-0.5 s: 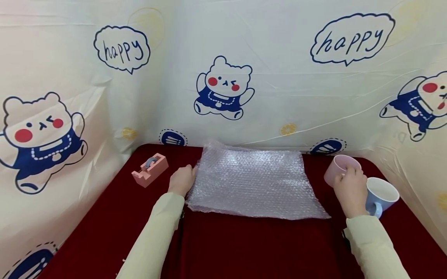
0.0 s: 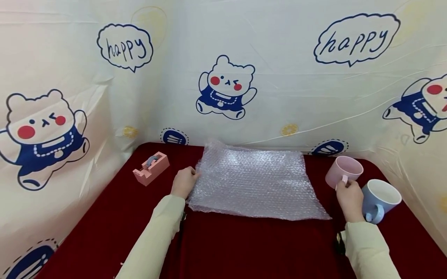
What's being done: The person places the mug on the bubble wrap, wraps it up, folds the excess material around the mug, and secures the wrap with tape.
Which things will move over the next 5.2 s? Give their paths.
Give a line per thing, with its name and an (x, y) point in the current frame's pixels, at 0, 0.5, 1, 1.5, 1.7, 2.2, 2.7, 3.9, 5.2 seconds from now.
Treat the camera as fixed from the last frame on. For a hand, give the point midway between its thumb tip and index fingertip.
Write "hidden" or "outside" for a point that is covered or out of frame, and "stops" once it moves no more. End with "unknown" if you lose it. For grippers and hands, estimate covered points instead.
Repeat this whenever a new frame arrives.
pink mug: (344, 172) (343, 172) (342, 171) (342, 171) (342, 172) (344, 170) (329, 160) (260, 163) (255, 167)
right hand: (338, 183) (335, 183) (330, 183) (328, 184) (329, 185) (329, 180) (311, 171) (238, 176) (231, 180)

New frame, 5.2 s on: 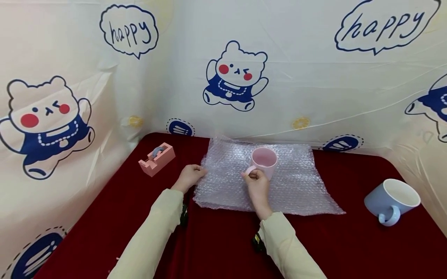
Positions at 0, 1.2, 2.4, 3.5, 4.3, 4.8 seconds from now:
bubble wrap sheet: (263, 177) (261, 176) (258, 174) (247, 172) stops
left hand: (198, 171) (197, 164) (199, 158) (199, 157) (200, 156) (205, 154)

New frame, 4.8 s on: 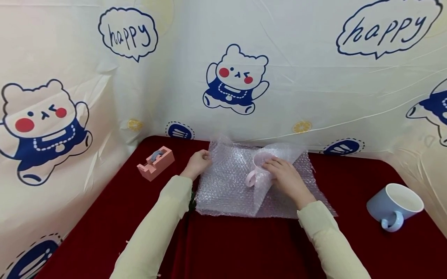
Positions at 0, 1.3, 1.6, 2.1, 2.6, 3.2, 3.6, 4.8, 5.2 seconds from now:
bubble wrap sheet: (249, 176) (253, 175) (258, 174) (262, 176) stops
left hand: (205, 157) (231, 147) (246, 149) (261, 157) (263, 157) (257, 155) (254, 155) (251, 160) (249, 159)
right hand: (261, 174) (267, 177) (266, 177) (266, 178) (266, 178) (265, 181) (264, 181) (275, 169) (287, 168)

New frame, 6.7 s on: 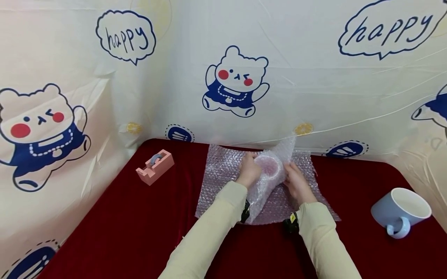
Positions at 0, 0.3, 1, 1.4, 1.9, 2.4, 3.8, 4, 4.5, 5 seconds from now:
bubble wrap sheet: (266, 179) (266, 179) (266, 179) (266, 179) (266, 180) (264, 181) (255, 187) (254, 188) (255, 187) (260, 182)
left hand: (250, 162) (251, 163) (251, 163) (251, 163) (252, 164) (250, 163) (235, 182) (233, 186) (231, 188) (234, 180)
right hand: (280, 162) (276, 162) (274, 160) (284, 155) (269, 154) (270, 152) (267, 155) stops

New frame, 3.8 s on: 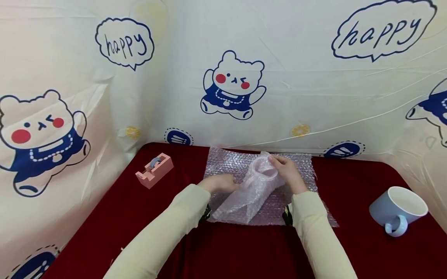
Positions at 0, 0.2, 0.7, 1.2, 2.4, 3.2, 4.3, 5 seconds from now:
bubble wrap sheet: (254, 188) (253, 189) (254, 188) (258, 183) (260, 181) (260, 181) (259, 181) (256, 182)
left hand: (234, 184) (232, 188) (230, 189) (233, 181) (244, 174) (245, 173) (248, 166) (249, 166)
right hand: (265, 156) (265, 156) (266, 157) (266, 157) (265, 156) (264, 158) (264, 158) (255, 164)

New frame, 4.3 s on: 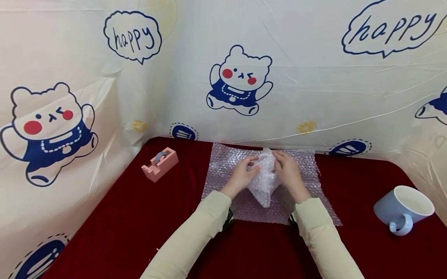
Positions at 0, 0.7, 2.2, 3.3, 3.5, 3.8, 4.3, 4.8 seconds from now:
left hand: (253, 162) (254, 162) (143, 155) (144, 162) (145, 165) stops
right hand: (269, 155) (260, 161) stops

